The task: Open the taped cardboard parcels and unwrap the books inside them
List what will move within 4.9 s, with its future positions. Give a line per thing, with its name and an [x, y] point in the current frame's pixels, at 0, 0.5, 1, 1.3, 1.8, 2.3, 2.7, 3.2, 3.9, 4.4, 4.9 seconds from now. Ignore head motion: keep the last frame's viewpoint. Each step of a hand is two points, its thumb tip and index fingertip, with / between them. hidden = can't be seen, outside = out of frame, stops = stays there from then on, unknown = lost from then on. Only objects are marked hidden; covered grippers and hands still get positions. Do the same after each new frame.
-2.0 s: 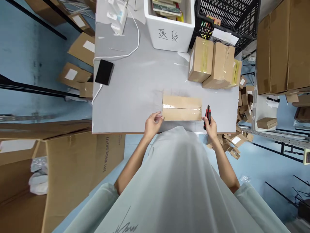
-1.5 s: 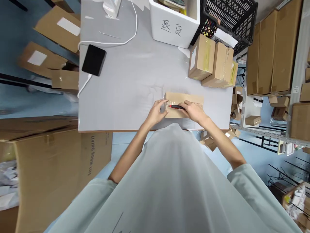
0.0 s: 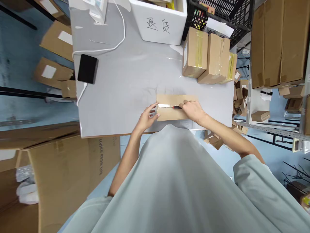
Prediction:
small brown cardboard parcel with white label: [176, 107] [175, 107] [175, 106] [178, 106] [178, 106] [176, 110] [176, 113] [173, 112] [174, 111] [174, 113] [172, 115]
red and black utility knife: [178, 107] [214, 106] [203, 112] [205, 114] stops
white foam wrapping sheet: hidden hidden hidden hidden [187, 111] [187, 111] [187, 111] [187, 111] [187, 111] [187, 111] [182, 116]
left hand: [160, 114]/[157, 103] [160, 113]/[157, 103] [169, 119]/[170, 110] [170, 118]/[173, 108] [173, 112]/[176, 107] [172, 130]/[171, 127] [174, 116]/[177, 113] [168, 117]/[168, 116] [153, 112]/[151, 107] [160, 111]/[162, 106] [161, 114]/[165, 105]
right hand: [185, 106]/[181, 107] [214, 108]/[214, 108] [204, 112]/[204, 112] [192, 105]/[191, 98] [188, 98]/[188, 96] [192, 95]/[193, 94] [188, 110]/[184, 102] [181, 119]/[176, 117] [193, 119]/[195, 120] [187, 119]/[183, 115] [184, 118]/[180, 111]

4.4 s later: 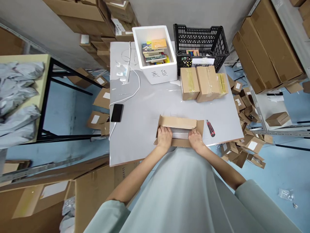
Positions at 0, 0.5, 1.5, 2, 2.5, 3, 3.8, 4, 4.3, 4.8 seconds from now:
small brown cardboard parcel with white label: [179, 132] [179, 134] [173, 135] [169, 133] [175, 131] [179, 130] [228, 117] [229, 120] [233, 123] [229, 121]
white foam wrapping sheet: [180, 135] [180, 134] [134, 125] [131, 133] [144, 132] [146, 131] stops
left hand: [167, 133]/[168, 128] [169, 135]/[171, 127] [134, 136]/[134, 132] [130, 137]/[131, 137] [142, 138]/[138, 136] [161, 137]/[161, 134] [216, 107]/[216, 107] [220, 109]/[219, 108] [200, 116]/[198, 111] [140, 138]/[135, 136]
right hand: [192, 136]/[188, 133] [189, 136]/[185, 130] [182, 137]/[187, 117] [176, 137]/[178, 130] [186, 140]/[188, 135] [199, 134]/[198, 135] [250, 133]/[244, 134] [248, 135]/[242, 135] [249, 130]/[253, 126] [175, 135]/[174, 133]

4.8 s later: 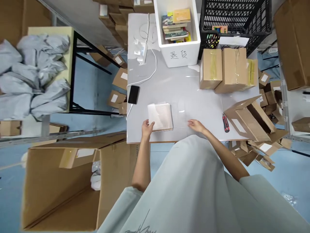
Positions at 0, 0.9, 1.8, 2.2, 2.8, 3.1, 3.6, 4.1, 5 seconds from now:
white foam wrapping sheet: [160, 117] [193, 119] [198, 119] [199, 119] [198, 119] [198, 119] [202, 121] [218, 116] [190, 120]
left hand: [154, 122]/[149, 119] [185, 123]/[184, 123] [188, 124]/[187, 120] [190, 128]/[187, 117] [189, 124]/[189, 123] [188, 123]/[187, 122] [199, 122]/[196, 122] [212, 134]/[212, 130] [187, 124]/[184, 122]
right hand: [188, 125]/[187, 122] [200, 123]/[203, 123] [196, 121]/[198, 117] [190, 124]/[188, 122] [198, 121]/[199, 119] [204, 121]/[206, 118] [207, 119]/[209, 117] [210, 123]/[216, 119] [187, 128]/[189, 121]

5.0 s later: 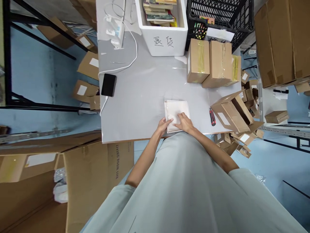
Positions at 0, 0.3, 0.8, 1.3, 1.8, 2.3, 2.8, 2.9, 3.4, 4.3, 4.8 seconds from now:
white foam wrapping sheet: [177, 115] [177, 117] [185, 117] [180, 116] [184, 111] [179, 118] [174, 123] [173, 121] [195, 117] [199, 114] [212, 116]
white picture frame with wreath print and brown back: hidden hidden [175, 117] [174, 114] [181, 110] [176, 117] [178, 118] [179, 116] [181, 113] [179, 113] [161, 111]
left hand: [174, 119]/[171, 118] [174, 119]/[170, 119] [169, 119]/[166, 119] [168, 118]/[167, 118] [184, 114]/[181, 111] [174, 116]/[171, 116] [169, 116]/[168, 116] [167, 113]/[166, 115] unknown
right hand: [174, 123]/[176, 116] [178, 119]/[177, 119] [207, 117]/[208, 115] [183, 116]/[184, 115] [184, 120]/[184, 113] [180, 126]/[178, 122] [186, 116]/[185, 116] [188, 115]/[188, 115] [191, 113]/[190, 113] [198, 108]/[196, 112] [218, 112]/[215, 113]

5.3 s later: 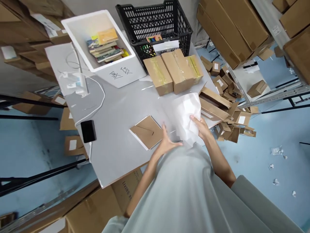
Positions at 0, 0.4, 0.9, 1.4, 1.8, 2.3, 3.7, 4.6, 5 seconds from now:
white foam wrapping sheet: [186, 117] [199, 116] [234, 103] [215, 113] [215, 117] [212, 101] stops
white picture frame with wreath print and brown back: [147, 132] [147, 132] [147, 132] [147, 132] [147, 132] [147, 132] [149, 132] [157, 124] [165, 120]
left hand: [182, 141]/[163, 121] [193, 114]/[187, 105] [227, 107]/[226, 101] [210, 113]/[215, 106] [207, 119]/[211, 109] [208, 114]/[211, 104] [145, 143]/[145, 141] [158, 132]/[156, 131] [174, 137]/[170, 125]
right hand: [190, 116]/[189, 117] [206, 118]/[208, 106] [231, 108]/[236, 99] [217, 110]/[210, 109] [221, 112]/[212, 110] [221, 104]/[218, 97] [158, 133]/[160, 132] [163, 130]/[164, 120] [167, 125]/[169, 118]

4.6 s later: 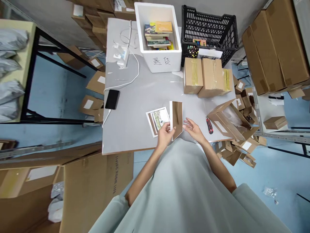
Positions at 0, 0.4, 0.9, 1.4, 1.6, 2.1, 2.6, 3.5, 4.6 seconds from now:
white picture frame with wreath print and brown back: [176, 119] [188, 118] [191, 118] [190, 122] [188, 122] [183, 122] [183, 123] [185, 125] [182, 131]
left hand: [176, 127]/[174, 124] [189, 137]/[190, 125] [196, 141]/[199, 130] [177, 126]/[169, 115] [177, 129]/[173, 120] [175, 129]/[170, 121] [175, 131]/[170, 122] [176, 132]/[172, 123] [173, 137]/[169, 127]
right hand: [182, 126]/[184, 118] [189, 124]/[190, 118] [198, 122]/[197, 120] [200, 124]/[198, 118] [196, 126]/[195, 119] [193, 125]/[192, 118] [194, 124]/[192, 119] [197, 125]/[194, 120] [194, 131]/[192, 124]

